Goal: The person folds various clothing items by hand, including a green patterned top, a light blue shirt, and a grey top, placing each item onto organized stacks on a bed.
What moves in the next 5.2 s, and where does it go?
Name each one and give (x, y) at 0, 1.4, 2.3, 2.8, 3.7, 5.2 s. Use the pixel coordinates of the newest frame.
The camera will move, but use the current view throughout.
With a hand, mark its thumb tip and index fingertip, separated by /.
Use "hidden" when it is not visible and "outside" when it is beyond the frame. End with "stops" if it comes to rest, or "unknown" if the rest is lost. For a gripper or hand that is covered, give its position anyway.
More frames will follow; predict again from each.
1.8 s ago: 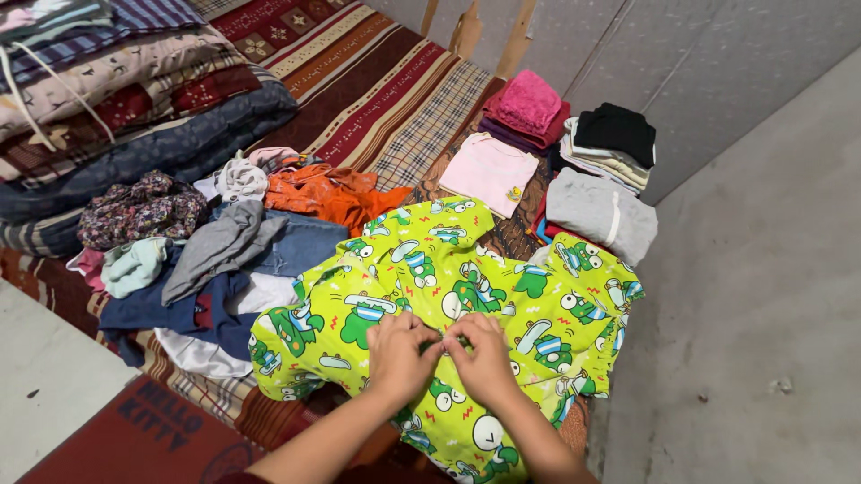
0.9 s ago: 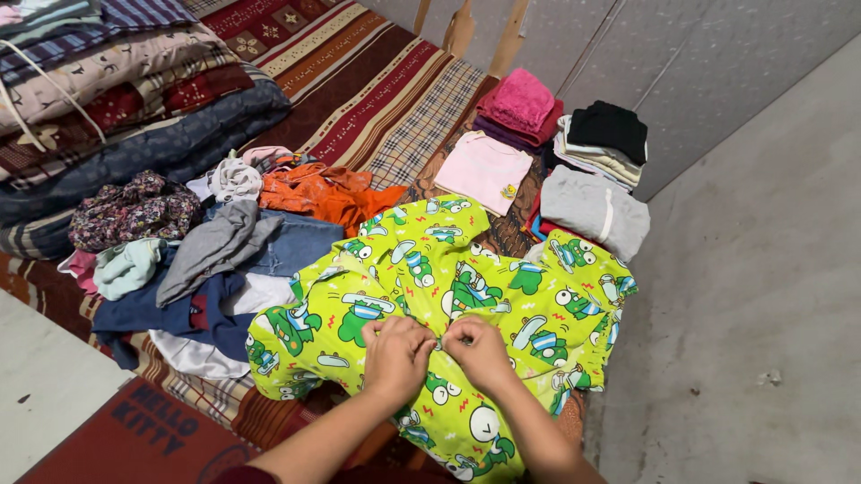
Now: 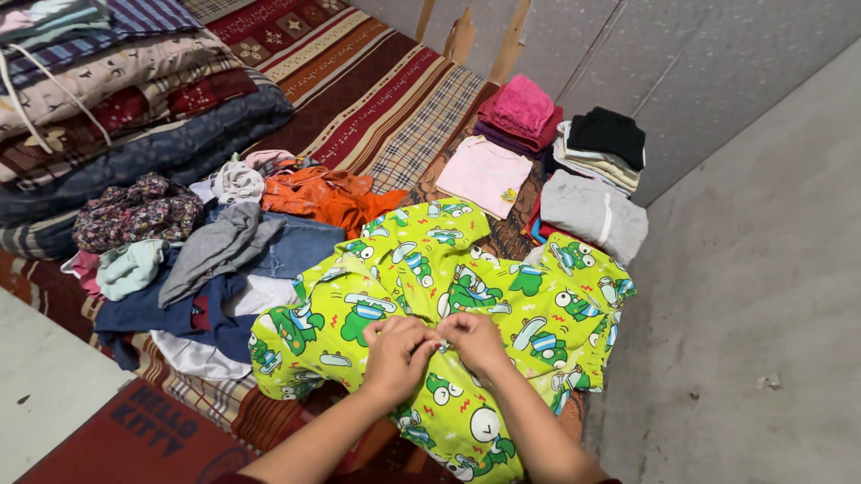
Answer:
right hand: (439, 330)/(439, 331) (469, 307)/(463, 307) (473, 347)/(471, 347) (465, 336)/(458, 297) (457, 338)/(461, 307) (441, 346)/(454, 330)

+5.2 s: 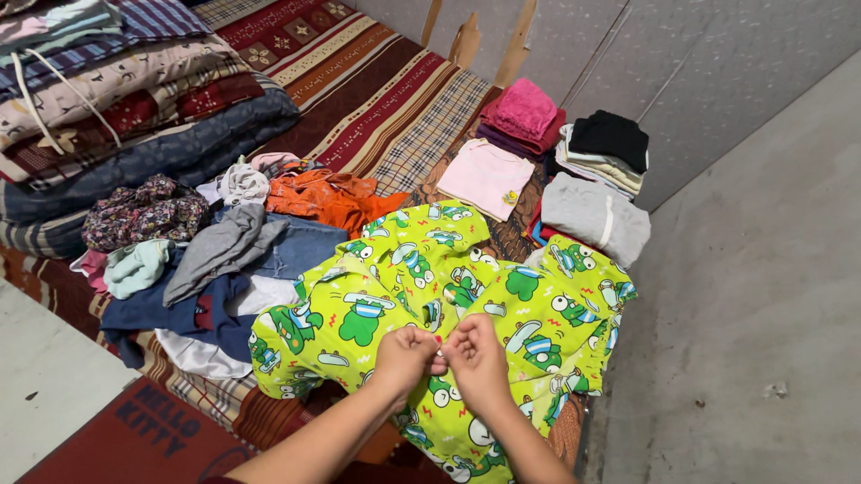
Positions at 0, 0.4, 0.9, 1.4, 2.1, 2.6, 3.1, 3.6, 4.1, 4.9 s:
left hand: (435, 341)/(435, 343) (415, 344)/(410, 336) (389, 315)/(388, 311) (397, 318)/(392, 318) (393, 314)/(390, 315) (390, 311)/(392, 311) (393, 313)/(392, 315) (392, 315)/(389, 319) (390, 316)/(387, 317) (382, 322)/(371, 311)
right hand: (445, 348)/(458, 333) (447, 336)/(457, 324) (398, 319)/(403, 317) (412, 310)/(412, 313) (425, 263)/(424, 264) (404, 300)/(413, 284) (404, 310)/(408, 304) (402, 312)/(405, 308) (394, 320)/(398, 321) (405, 325)/(409, 329)

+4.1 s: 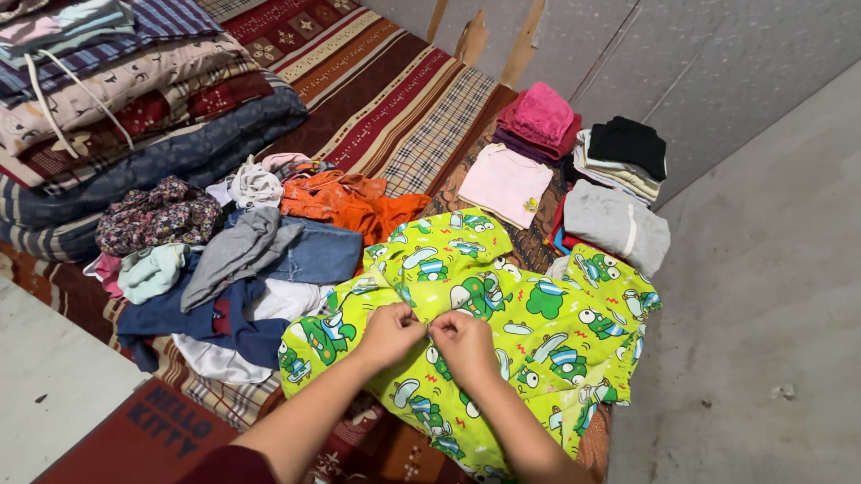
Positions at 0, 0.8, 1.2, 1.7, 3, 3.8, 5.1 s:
lime green frog-print top: (478, 333) (479, 332) (483, 324) (484, 329) (472, 337) (482, 361) (482, 304)
left hand: (424, 325)/(420, 326) (417, 332)/(407, 321) (392, 308)/(388, 296) (408, 300)/(404, 302) (402, 301)/(399, 299) (449, 243)/(446, 231) (439, 144)/(425, 136)
right hand: (430, 330)/(433, 331) (437, 333)/(441, 338) (402, 299)/(423, 282) (422, 297)/(426, 299) (414, 305)/(415, 308) (604, 351)/(618, 353) (638, 307)/(637, 292)

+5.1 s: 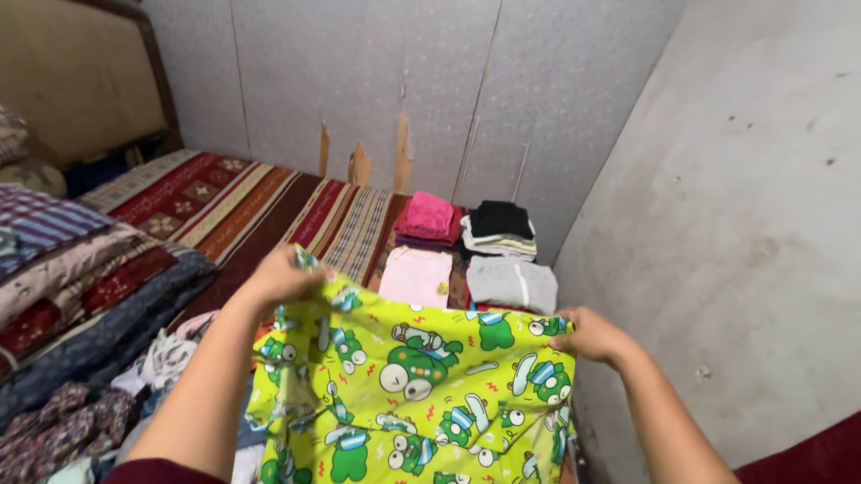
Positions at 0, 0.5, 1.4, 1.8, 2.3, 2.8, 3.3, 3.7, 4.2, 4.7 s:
lime green frog-print top: (417, 397) (458, 358) (475, 349) (476, 359) (457, 389) stops
left hand: (331, 273)/(318, 270) (359, 221)/(367, 227) (373, 383)/(383, 355) (364, 355)/(370, 362) (326, 361)/(330, 371) (343, 346)/(348, 362) (336, 350)/(347, 363) (341, 354)/(350, 366) (348, 362)/(354, 365) (359, 375)/(360, 345)
right hand: (547, 343)/(543, 331) (570, 309)/(561, 277) (593, 412)/(590, 399) (607, 419)/(593, 412) (519, 395)/(510, 391) (412, 393)/(408, 378) (359, 384)/(359, 360) (362, 378)/(364, 358) (364, 376)/(367, 358) (369, 383)/(374, 357)

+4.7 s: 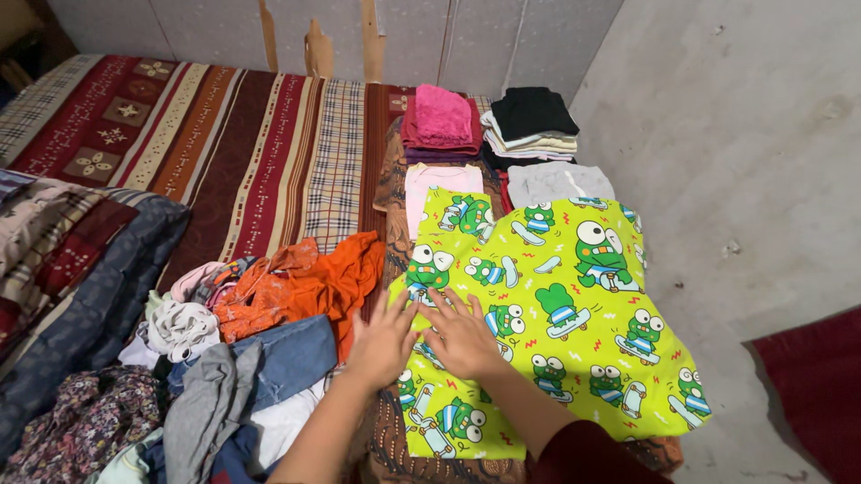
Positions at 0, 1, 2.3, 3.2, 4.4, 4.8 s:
lime green frog-print top: (531, 323) (546, 307) (544, 282) (533, 345) stops
left hand: (410, 328)/(402, 294) (471, 391)/(473, 366) (397, 310)/(385, 317) (395, 398)/(377, 406) (431, 405)/(418, 371) (399, 369)/(385, 381)
right hand: (425, 335)/(421, 303) (490, 407)/(499, 341) (694, 287)/(679, 281) (692, 365)/(687, 366) (569, 428)/(556, 379) (504, 414)/(486, 392)

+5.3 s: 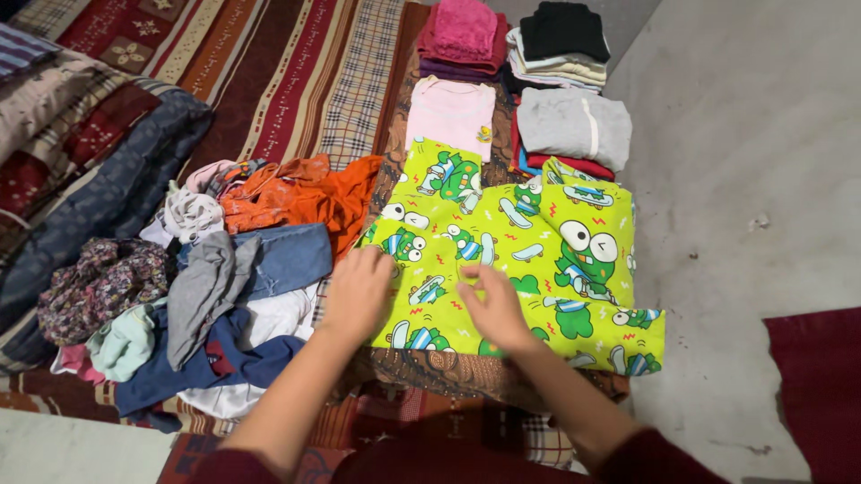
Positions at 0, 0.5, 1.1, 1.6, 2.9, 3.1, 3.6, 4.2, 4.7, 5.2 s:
lime green frog-print top: (500, 269) (494, 271) (490, 268) (493, 271) (505, 288) (516, 287) (531, 290) (518, 282) (513, 301) (481, 304)
left hand: (387, 286)/(387, 268) (405, 265)/(407, 276) (369, 296)/(359, 288) (404, 322)/(402, 275) (601, 252)/(595, 239) (615, 287)/(623, 245) (642, 233)/(663, 194) (637, 247)/(641, 236) (456, 214)/(463, 204) (366, 247)/(386, 230)
right hand: (461, 287)/(466, 273) (432, 272)/(442, 268) (453, 329)/(437, 323) (426, 333)/(441, 287) (659, 245)/(665, 219) (671, 226)/(678, 219) (697, 237)/(710, 225) (668, 249)/(678, 219) (673, 273)/(667, 263) (652, 302)/(641, 289)

